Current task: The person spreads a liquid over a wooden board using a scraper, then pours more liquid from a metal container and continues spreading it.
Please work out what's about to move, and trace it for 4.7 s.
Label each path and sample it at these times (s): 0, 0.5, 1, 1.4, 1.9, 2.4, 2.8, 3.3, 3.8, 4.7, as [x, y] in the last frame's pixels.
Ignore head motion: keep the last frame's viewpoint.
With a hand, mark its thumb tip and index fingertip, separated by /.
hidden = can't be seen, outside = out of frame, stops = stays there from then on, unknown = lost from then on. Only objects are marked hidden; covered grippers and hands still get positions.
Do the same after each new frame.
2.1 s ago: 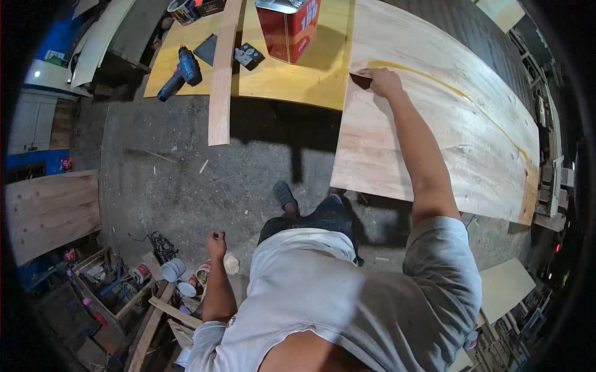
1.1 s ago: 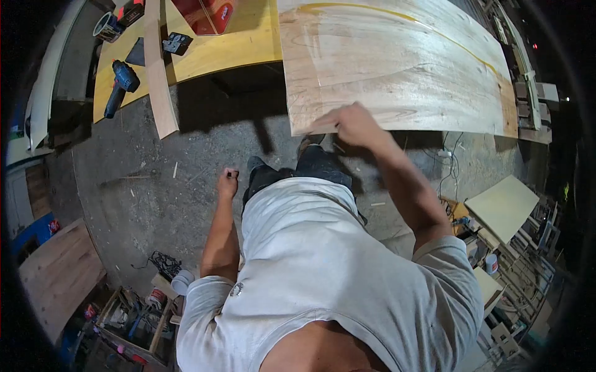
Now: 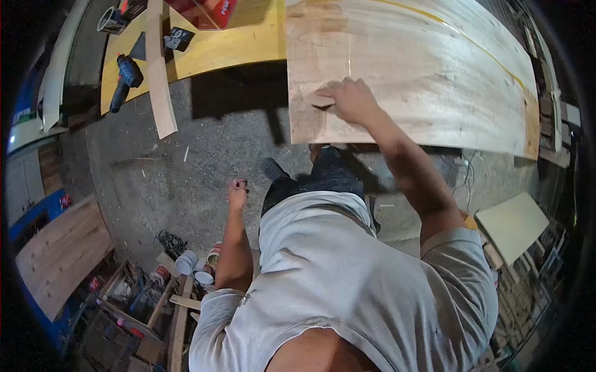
flat wooden scraper: [319, 99] [333, 158] [345, 5] outside [353, 94] [358, 167] [381, 23] [368, 7] [378, 114] [402, 18]
left hand: [244, 181]/[246, 183] [247, 183]/[250, 185] [248, 180]/[250, 182] [271, 171]/[273, 173] [254, 178]/[257, 180] [263, 187]/[263, 187] [262, 176]/[262, 177] [278, 169]/[281, 169] [269, 189]/[270, 190] [279, 184]/[280, 184]
right hand: [334, 105]/[322, 93] [346, 166]/[326, 154] [358, 12]/[345, 1] [351, 2]/outside [368, 102]/[355, 92] [374, 167]/[357, 159] [396, 30]/[381, 19] [382, 15]/[371, 6] [397, 124]/[381, 112] [416, 28]/[401, 14]

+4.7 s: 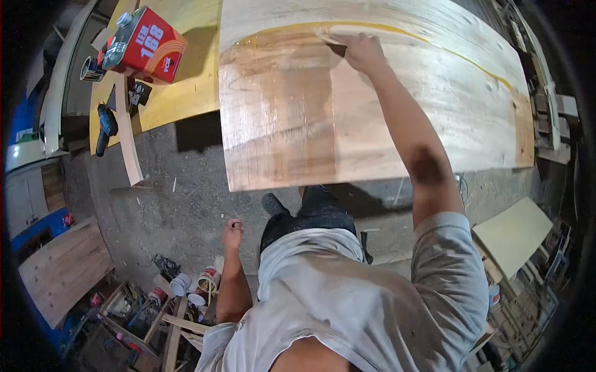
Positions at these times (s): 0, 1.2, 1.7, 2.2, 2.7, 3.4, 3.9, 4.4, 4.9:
flat wooden scraper: [332, 40] [326, 177] [352, 170] [354, 34] [355, 68] [355, 210] [394, 39] [377, 34] [369, 147]
left hand: [237, 222]/[239, 222] [254, 252]/[255, 251] [255, 242]/[256, 240] [264, 210]/[266, 210] [266, 215]/[267, 215] [267, 238]/[268, 239] [275, 217]/[277, 217] [287, 203]/[288, 204] [269, 226]/[270, 226]
right hand: [351, 48]/[332, 36] [345, 184]/[331, 174] [363, 178]/[345, 166] [373, 39]/[353, 29] [371, 72]/[358, 66] [373, 214]/[357, 208] [400, 47]/[389, 34] [396, 39]/[380, 32] [389, 153]/[375, 145]

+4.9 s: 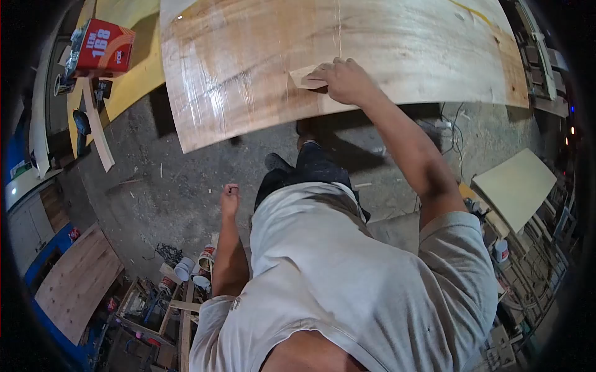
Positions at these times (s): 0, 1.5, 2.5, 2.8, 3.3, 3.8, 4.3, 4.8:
flat wooden scraper: [307, 78] outside [383, 66] outside outside [368, 62] [376, 126] outside
left hand: [236, 186]/[237, 186] [268, 151]/[269, 151] [264, 181]/[265, 181] [270, 162]/[273, 163] [281, 150]/[280, 153] [275, 175]/[276, 175] [277, 175]/[279, 175] [296, 150]/[296, 152]
right hand: [332, 80]/[315, 75] outside [396, 72]/[375, 63] outside outside [387, 70]/[372, 63] [399, 128]/[380, 123] outside

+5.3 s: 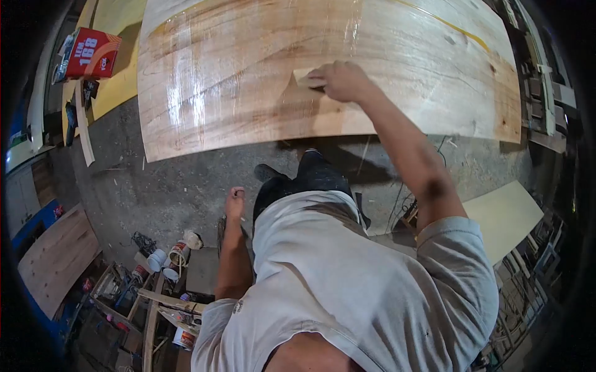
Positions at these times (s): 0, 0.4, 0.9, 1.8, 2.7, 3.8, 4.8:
flat wooden scraper: [309, 78] [307, 150] outside [333, 95] [144, 141] [134, 144] [125, 165]
left hand: [241, 191]/[243, 191] [227, 195]/[230, 194] [206, 194]/[208, 194] [170, 185]/[172, 186] [139, 178]/[140, 180] [161, 201]/[164, 200] [156, 216]/[158, 215]
right hand: [331, 83]/[316, 76] [327, 154]/[306, 147] [294, 2]/outside [333, 110]/[338, 92] [142, 157]/[150, 146] [129, 138]/[132, 134] [120, 162]/[126, 160]

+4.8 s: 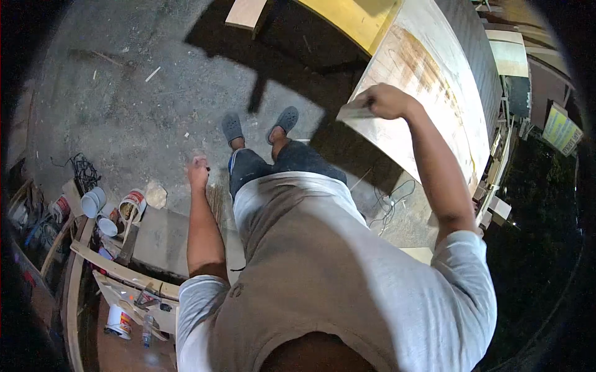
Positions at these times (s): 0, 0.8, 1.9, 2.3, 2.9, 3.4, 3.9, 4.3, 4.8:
flat wooden scraper: [357, 112] [364, 96] [340, 127] [352, 116] [361, 150] [432, 54] [413, 35] [391, 63] [353, 125]
left hand: [203, 159]/[204, 158] [224, 142]/[225, 142] [222, 161]/[225, 161] [212, 156]/[215, 157] [235, 118]/[234, 122] [243, 106]/[242, 113] [247, 127]/[247, 131] [228, 121]/[230, 123] [215, 132]/[216, 136]
right hand: [371, 111]/[362, 109] [379, 111]/[370, 95] [348, 105]/[343, 104] [368, 133]/[360, 122] [369, 160]/[362, 143] [433, 64]/[431, 58] [419, 43]/[413, 33] [400, 76]/[390, 64] [365, 142]/[354, 124]

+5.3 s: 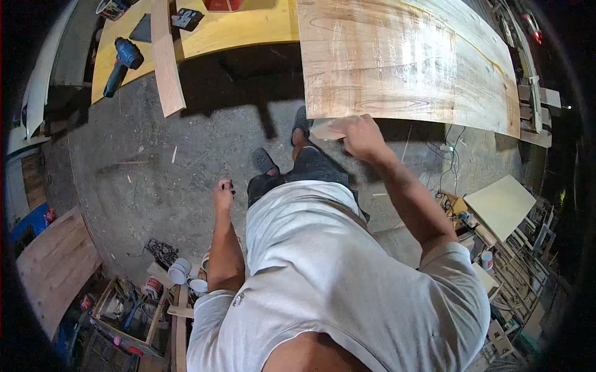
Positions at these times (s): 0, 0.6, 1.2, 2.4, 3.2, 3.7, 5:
flat wooden scraper: [328, 129] [340, 80] [300, 110] [301, 117] [415, 102] [279, 156] [287, 90]
left hand: [229, 182]/[231, 183] [236, 168]/[239, 169] [237, 165]/[240, 166] [234, 158]/[237, 159] [260, 178]/[263, 179] [232, 197]/[235, 199] [245, 215]/[247, 212]
right hand: [345, 128]/[329, 119] [352, 92]/[333, 79] [311, 116]/[313, 106] [317, 118]/[306, 117] [421, 113]/[418, 105] [298, 152]/[291, 145] [299, 82]/[296, 80]

